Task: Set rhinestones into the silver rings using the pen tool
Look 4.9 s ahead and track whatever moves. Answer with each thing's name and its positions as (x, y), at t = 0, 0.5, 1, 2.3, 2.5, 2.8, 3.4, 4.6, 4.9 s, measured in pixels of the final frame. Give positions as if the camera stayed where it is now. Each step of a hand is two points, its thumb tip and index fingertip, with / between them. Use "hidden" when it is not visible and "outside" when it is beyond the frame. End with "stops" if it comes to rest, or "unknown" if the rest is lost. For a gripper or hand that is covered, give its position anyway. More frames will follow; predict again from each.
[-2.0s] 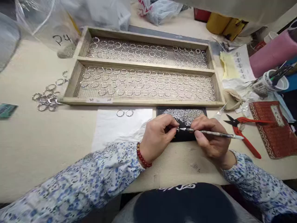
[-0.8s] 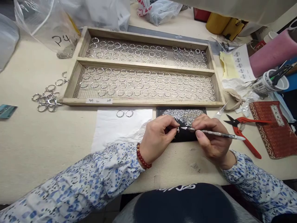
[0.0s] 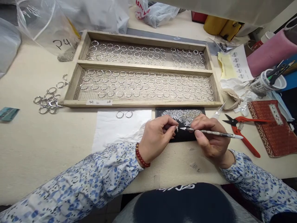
rhinestone picker pen: (212, 133) (213, 132) (213, 132) (213, 131) (217, 131) (216, 132) (220, 133) stops
silver ring: (177, 129) (176, 128) (176, 127) (177, 128) (177, 127) (171, 118) (106, 101) (94, 93) (93, 95)
left hand: (174, 127)/(178, 126) (174, 127)/(177, 125) (176, 127)/(177, 126) (177, 127)/(177, 126) (177, 126)/(177, 125) (176, 117)/(172, 116) (106, 98)/(107, 94) (89, 92)/(94, 94) (84, 87)/(86, 89)
right hand: (196, 133)/(195, 131) (197, 132)/(198, 130) (197, 132)/(197, 129) (196, 131)/(196, 128) (200, 130)/(201, 128) stops

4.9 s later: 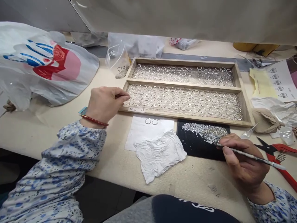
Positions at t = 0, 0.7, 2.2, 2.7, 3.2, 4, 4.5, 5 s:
rhinestone picker pen: (248, 155) (247, 154) (244, 145) (240, 145) (244, 152) (235, 148) (240, 156) (236, 157)
silver ring: (148, 121) (148, 120) (196, 134) (195, 135) (197, 136) (200, 138) stops
left hand: (129, 97)/(129, 98) (144, 119)/(149, 125) (197, 136)/(198, 137) (196, 137)/(196, 137) (198, 140)/(199, 140) (200, 143)/(200, 142) stops
right hand: (223, 149)/(224, 146) (223, 148)/(224, 146) (227, 141)/(227, 140) (219, 140)/(219, 139) (223, 147)/(223, 145) (219, 145)/(218, 145) (218, 151)/(220, 148) (216, 153)/(218, 149)

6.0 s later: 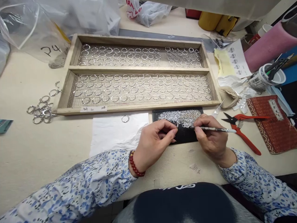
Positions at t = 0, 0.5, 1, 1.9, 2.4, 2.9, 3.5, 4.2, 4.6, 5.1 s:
rhinestone picker pen: (209, 128) (209, 128) (211, 136) (210, 136) (210, 137) (210, 137) (213, 133) (212, 130) (211, 136) (210, 137)
right hand: (195, 128)/(195, 128) (195, 128)/(194, 127) (193, 134)/(194, 133) (192, 135)/(193, 134) (192, 135)/(192, 135) (192, 136)/(193, 134) (196, 132)/(196, 131) (196, 129)/(196, 129) (194, 136)/(195, 132) (192, 137)/(193, 133)

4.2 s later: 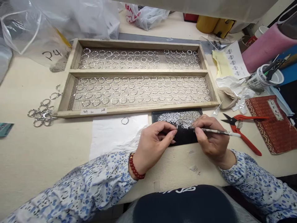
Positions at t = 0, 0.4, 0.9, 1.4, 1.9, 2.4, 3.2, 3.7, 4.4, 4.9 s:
rhinestone picker pen: (212, 131) (211, 137) (209, 138) (209, 139) (208, 141) (209, 140) (210, 137) (210, 136) (210, 137) (202, 131)
right hand: (196, 130)/(195, 130) (194, 137)/(194, 133) (192, 138)/(192, 135) (193, 138)/(193, 136) (192, 139)/(191, 138) (192, 139)/(193, 137) (193, 136)/(193, 134) (193, 135)/(193, 134) (193, 136)/(193, 134) (189, 132)/(188, 130)

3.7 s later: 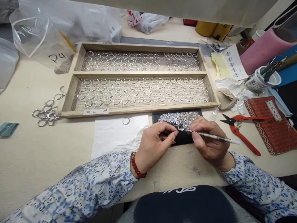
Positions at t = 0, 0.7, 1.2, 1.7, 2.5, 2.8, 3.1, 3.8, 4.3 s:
rhinestone picker pen: (209, 136) (209, 136) (202, 131) (202, 138) (211, 132) (207, 131) (206, 131) (209, 141) (209, 142)

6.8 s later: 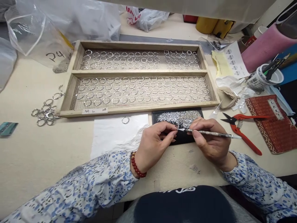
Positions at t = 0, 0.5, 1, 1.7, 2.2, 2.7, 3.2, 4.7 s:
right hand: (193, 134)/(194, 131) (192, 133)/(192, 131) (195, 130)/(194, 127) (194, 129)/(194, 129) (193, 137)/(194, 135) (192, 138)/(192, 135) (192, 139)/(193, 135) (198, 131)/(198, 130)

